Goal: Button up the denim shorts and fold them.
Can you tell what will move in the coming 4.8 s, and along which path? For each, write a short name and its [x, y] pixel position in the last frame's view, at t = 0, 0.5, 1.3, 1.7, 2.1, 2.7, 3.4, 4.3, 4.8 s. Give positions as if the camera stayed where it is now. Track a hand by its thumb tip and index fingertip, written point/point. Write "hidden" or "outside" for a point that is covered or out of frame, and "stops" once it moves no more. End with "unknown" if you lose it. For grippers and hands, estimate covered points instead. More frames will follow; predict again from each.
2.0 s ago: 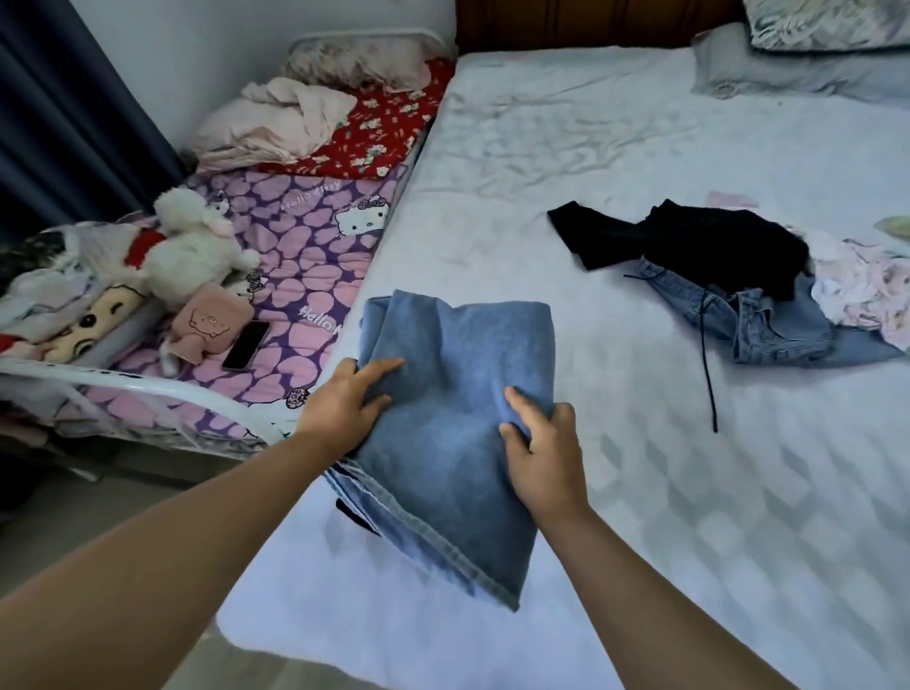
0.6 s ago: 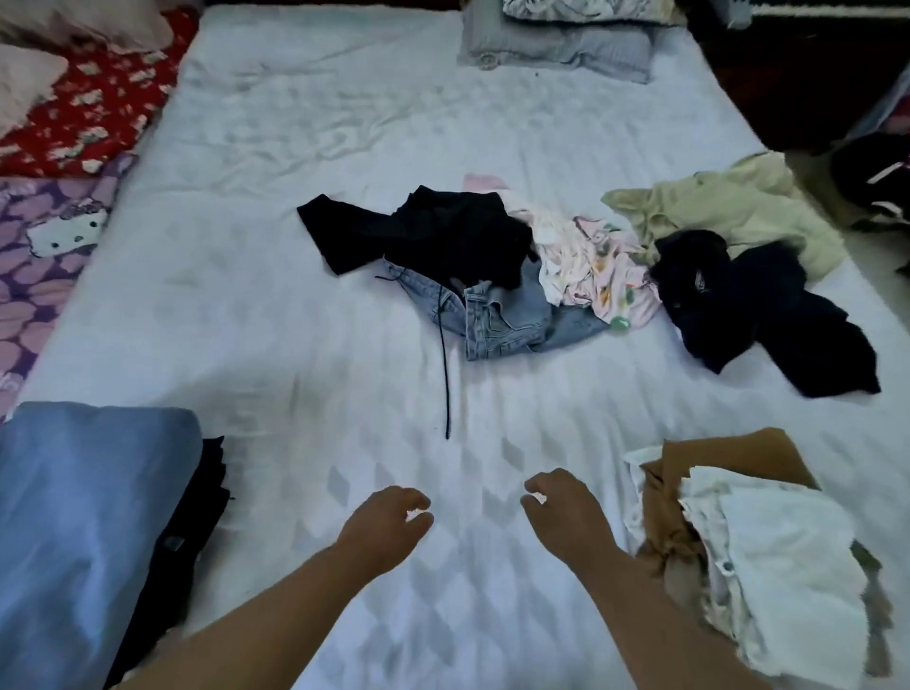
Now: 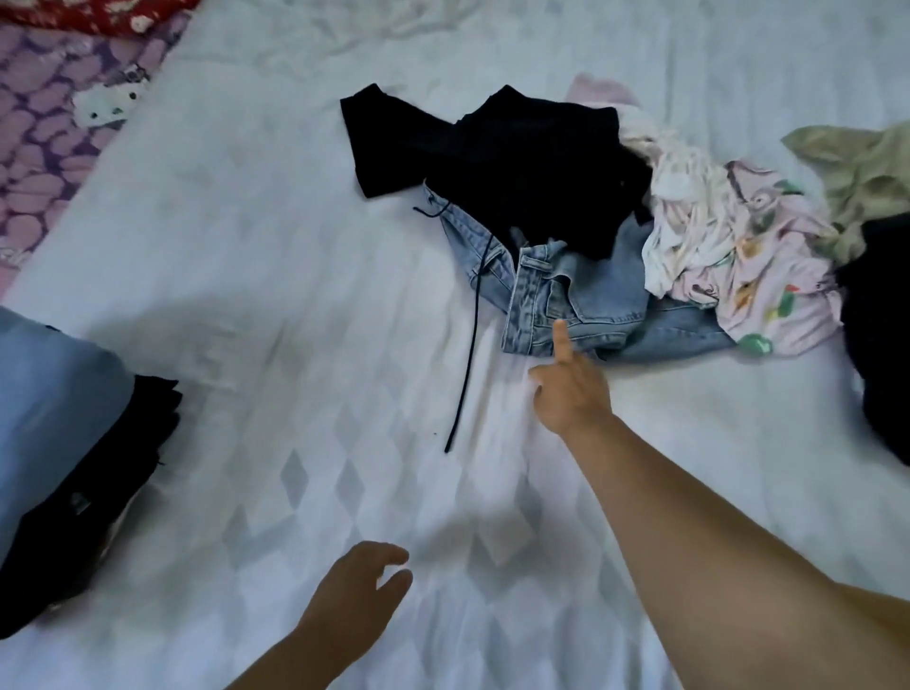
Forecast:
blue denim shorts: [590, 299] [593, 314] outside outside outside [360, 643] [343, 647] [417, 527] [420, 541]
left hand: [410, 570]/[413, 553] [382, 564]/[390, 546] outside/[130, 548] unknown
right hand: [544, 384]/[528, 374] [520, 380]/[520, 382] unknown

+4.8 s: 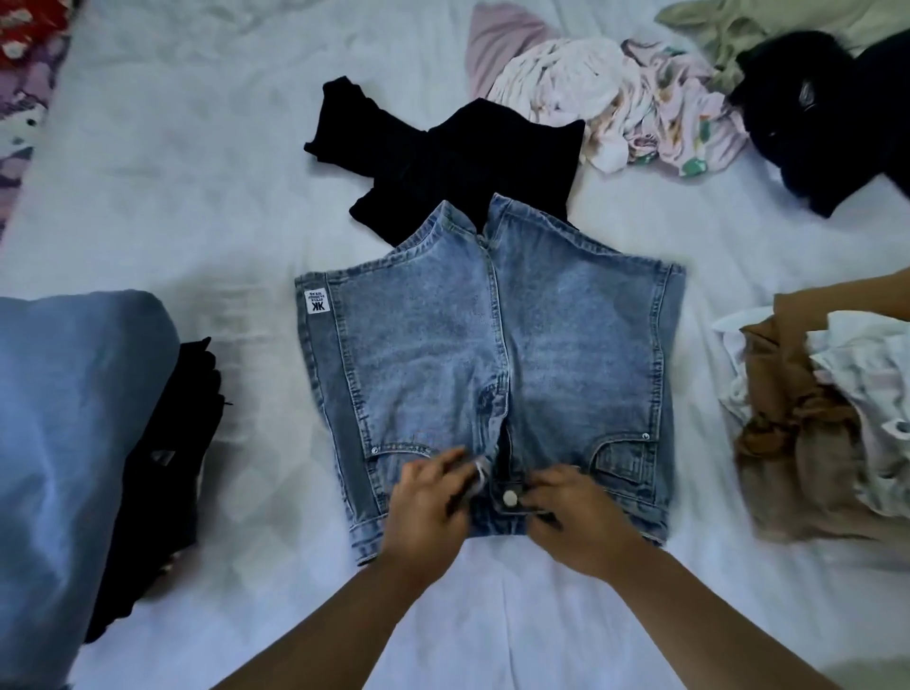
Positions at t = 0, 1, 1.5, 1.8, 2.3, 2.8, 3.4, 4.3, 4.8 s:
blue denim shorts: [498, 377] [497, 376] [498, 376] [499, 380] [500, 379] [500, 374] [496, 365] [498, 364] [501, 399]
left hand: [463, 495]/[479, 456] [472, 392]/[493, 364] [484, 399]/[494, 364] [503, 529]/[497, 496] [502, 500]/[504, 503] [502, 483]/[501, 485] [507, 481]/[511, 473] [504, 523]/[501, 475] [485, 533]/[508, 495]
right hand: [534, 512]/[532, 521] [499, 403]/[493, 405] [513, 484]/[515, 480] [512, 510]/[514, 507] [515, 502]/[514, 513] [502, 480]/[519, 472] [509, 468]/[526, 457] [560, 504]/[557, 474] [645, 581]/[634, 559]

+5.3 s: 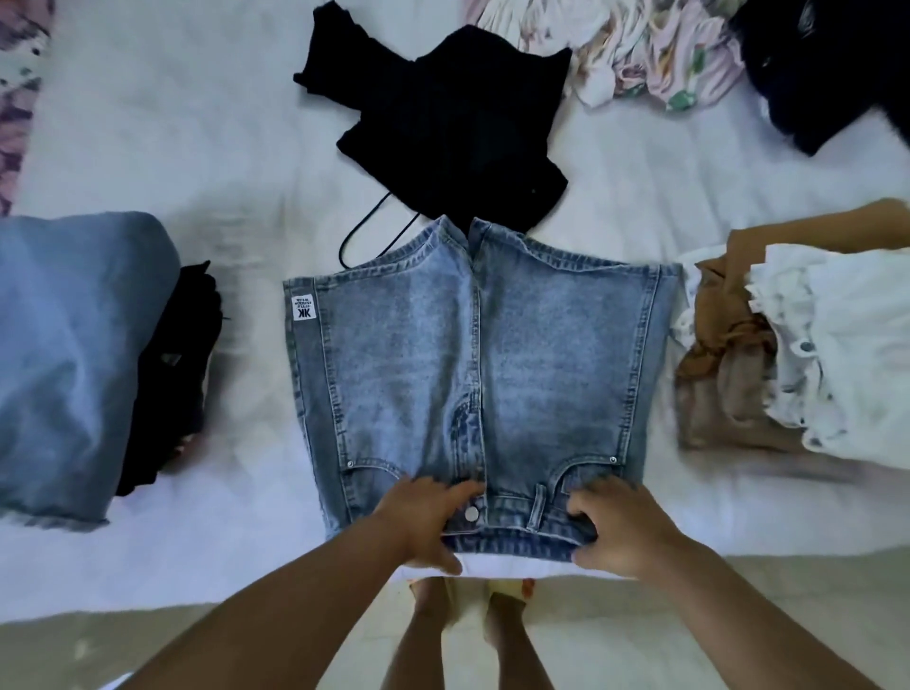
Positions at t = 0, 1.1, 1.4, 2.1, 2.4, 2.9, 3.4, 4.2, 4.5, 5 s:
blue denim shorts: [476, 391] [466, 396] [395, 394] [391, 403] [397, 402] [399, 397] [396, 385] [403, 359] [409, 347] [418, 354]
left hand: [462, 555]/[482, 476] [428, 408]/[424, 377] [331, 419]/[331, 386] [338, 454]/[348, 440] [332, 413]/[326, 387] [314, 363]/[298, 319] [354, 471]/[372, 441] [320, 351]/[311, 349] [330, 303]/[318, 309] [389, 356]/[383, 325]
right hand: [571, 538]/[567, 507] [535, 370]/[543, 277] [365, 395]/[339, 301] [448, 446]/[427, 423] [475, 506]/[419, 442] [466, 509]/[412, 429] [434, 544]/[407, 497] [440, 282]/[451, 325] [430, 292]/[464, 269] [426, 348]/[431, 312]

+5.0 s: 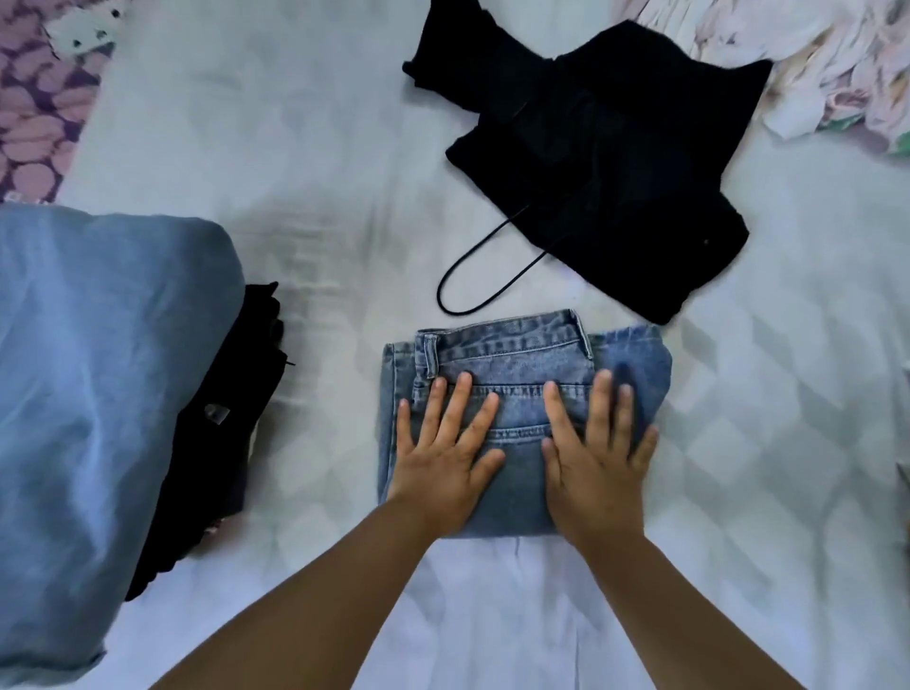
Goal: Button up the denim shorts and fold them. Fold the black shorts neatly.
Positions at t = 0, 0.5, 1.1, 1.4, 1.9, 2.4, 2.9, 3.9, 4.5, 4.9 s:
blue denim shorts: [515, 427] [513, 424] [360, 390] outside outside [30, 367] stops
black drawstring shorts: [604, 156] [604, 156] [604, 156] [604, 156] [604, 156] [604, 156] [604, 156] [653, 200] [794, 425] hidden
left hand: [495, 441]/[486, 392] [459, 431]/[445, 374] [237, 430]/[200, 324] outside outside [152, 383]/[126, 323] [512, 427]/[489, 386] [576, 420]/[562, 381] [654, 455]/[670, 293] unknown
right hand: [546, 437]/[554, 386] [564, 432]/[609, 371] [440, 344]/[470, 216] outside [54, 385]/[41, 340] [241, 326]/[260, 273] [666, 374]/[665, 344] [642, 398]/[610, 372] unknown

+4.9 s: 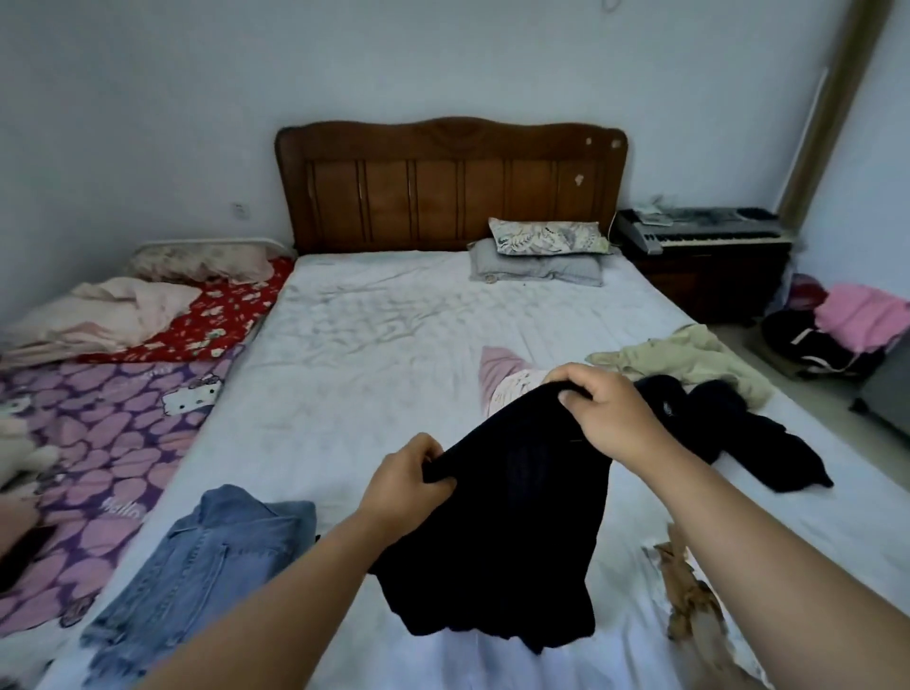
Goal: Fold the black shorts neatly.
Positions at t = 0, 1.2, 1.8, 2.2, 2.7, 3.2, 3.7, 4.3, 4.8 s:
black drawstring shorts: [505, 526] [509, 446] [526, 462] [544, 429] [544, 466] [510, 456] [532, 465] [521, 356] [528, 561]
left hand: [450, 479]/[442, 471] [438, 371]/[421, 358] [463, 334]/[476, 324] [547, 343]/[560, 327] [542, 375]/[551, 354] [504, 359]/[483, 352] [472, 373]/[471, 362] [461, 330]/[479, 312] [475, 633]/[498, 627]
right hand: [563, 389]/[538, 385] [664, 321]/[662, 328] [651, 311]/[622, 324] [590, 315]/[559, 335] [585, 343]/[561, 353] [577, 384]/[619, 370] [558, 368]/[547, 335] [564, 331]/[565, 316] [584, 651]/[583, 649]

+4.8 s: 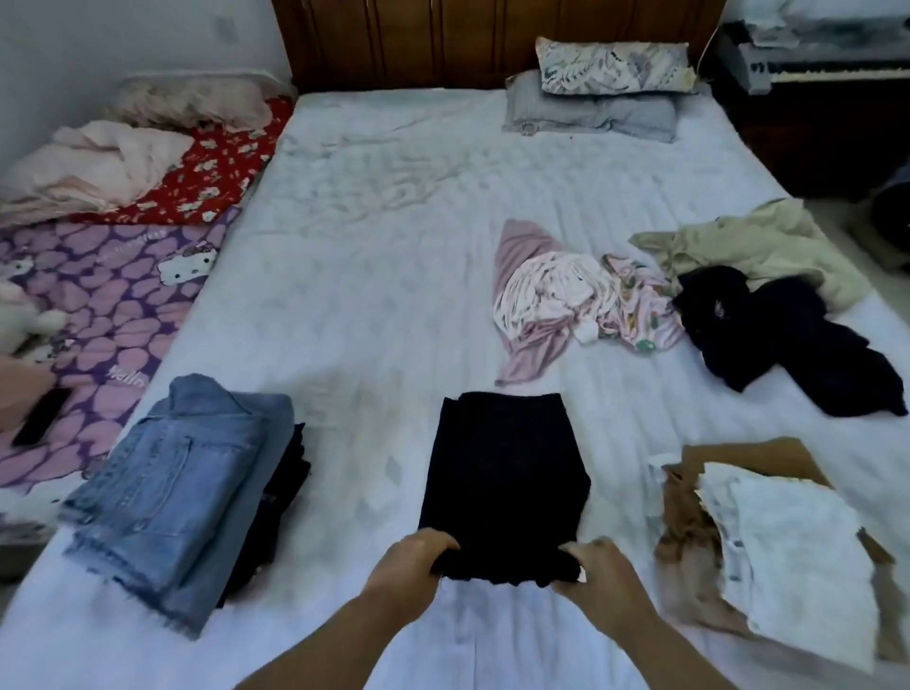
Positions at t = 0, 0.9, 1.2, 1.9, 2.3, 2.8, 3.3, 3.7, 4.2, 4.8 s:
black drawstring shorts: [505, 487] [506, 570] [513, 574] [512, 565] [508, 540] [505, 536] [423, 504] [222, 451] [192, 472] [185, 475]
left hand: [432, 558]/[461, 552] [455, 614]/[449, 559] outside/[459, 617] [434, 570]/[442, 557] [439, 492]/[438, 487] [473, 525]/[459, 528] [370, 511]/[363, 500] [120, 494]/[86, 494] [113, 530]/[27, 541] [216, 484]/[211, 459]
right hand: [549, 591]/[549, 586] [530, 640]/[539, 581] outside/[532, 624] [565, 574]/[563, 571] [561, 496]/[584, 477] [529, 530]/[555, 528] [460, 487]/[462, 489] [248, 412]/[259, 414] [196, 438]/[174, 410] [265, 443]/[261, 430]

